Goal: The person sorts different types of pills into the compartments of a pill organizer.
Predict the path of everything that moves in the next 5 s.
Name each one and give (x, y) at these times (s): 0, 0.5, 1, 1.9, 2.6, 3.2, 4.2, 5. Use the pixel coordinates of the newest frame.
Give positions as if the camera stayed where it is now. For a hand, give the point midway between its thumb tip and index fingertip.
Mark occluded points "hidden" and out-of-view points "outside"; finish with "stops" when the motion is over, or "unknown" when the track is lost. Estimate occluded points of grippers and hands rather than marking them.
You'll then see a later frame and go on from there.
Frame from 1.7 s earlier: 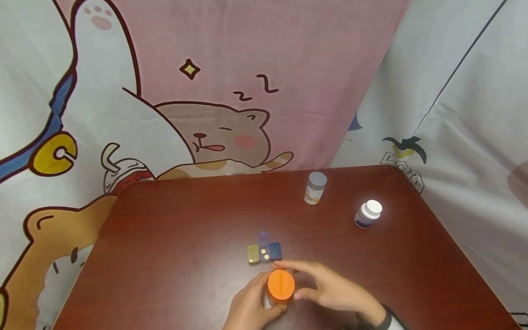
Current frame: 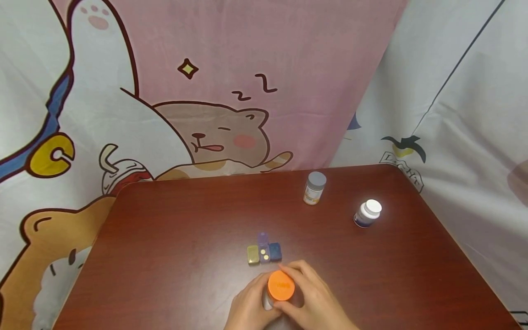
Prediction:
right hand: (275, 291) (275, 295) (279, 290) (285, 279) (278, 289) (274, 291) (274, 292) (285, 277)

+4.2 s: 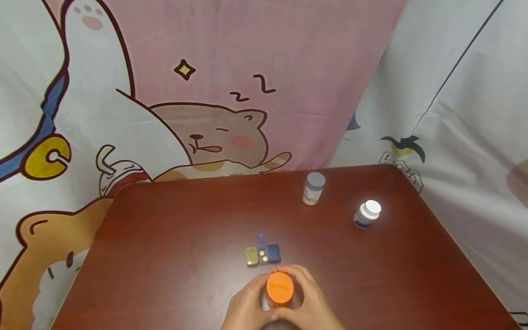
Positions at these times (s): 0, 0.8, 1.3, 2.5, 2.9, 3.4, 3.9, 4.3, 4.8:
right hand: (272, 295) (283, 279) (283, 280) (272, 294) (270, 296) (279, 292) (282, 283) (281, 288) (278, 293)

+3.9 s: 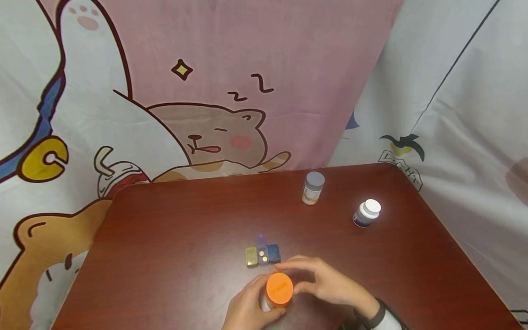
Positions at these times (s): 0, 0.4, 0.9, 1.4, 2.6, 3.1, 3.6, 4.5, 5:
right hand: (282, 284) (280, 289) (277, 294) (275, 296) (285, 290) (287, 285) (285, 286) (280, 294) (281, 293)

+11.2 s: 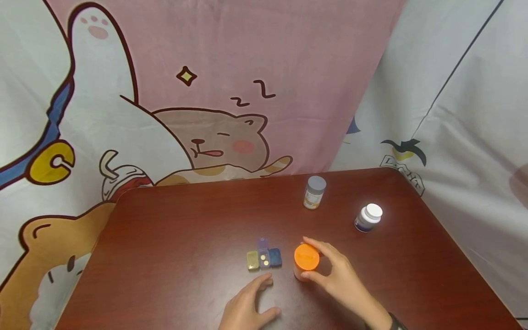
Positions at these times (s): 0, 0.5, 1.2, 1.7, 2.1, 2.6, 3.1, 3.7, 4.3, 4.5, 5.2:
orange bottle cap: (307, 257) (316, 242) (329, 213) (336, 196) (339, 192) stops
orange pill bottle: (304, 266) (313, 253) (325, 223) (331, 207) (336, 202) stops
left hand: (275, 296) (276, 297) (275, 294) (274, 293) (274, 292) (270, 291) (262, 286) (255, 274) (251, 261) stops
right hand: (302, 261) (312, 244) (327, 212) (335, 195) (339, 190) (344, 190) (345, 198) (317, 224) (270, 248) (262, 250) (257, 260)

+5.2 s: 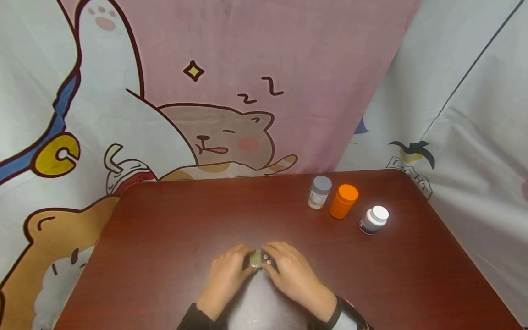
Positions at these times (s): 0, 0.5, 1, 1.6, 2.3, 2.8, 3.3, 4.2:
right hand: (260, 259) (261, 270) (262, 277) (261, 278) (259, 275) (256, 264) stops

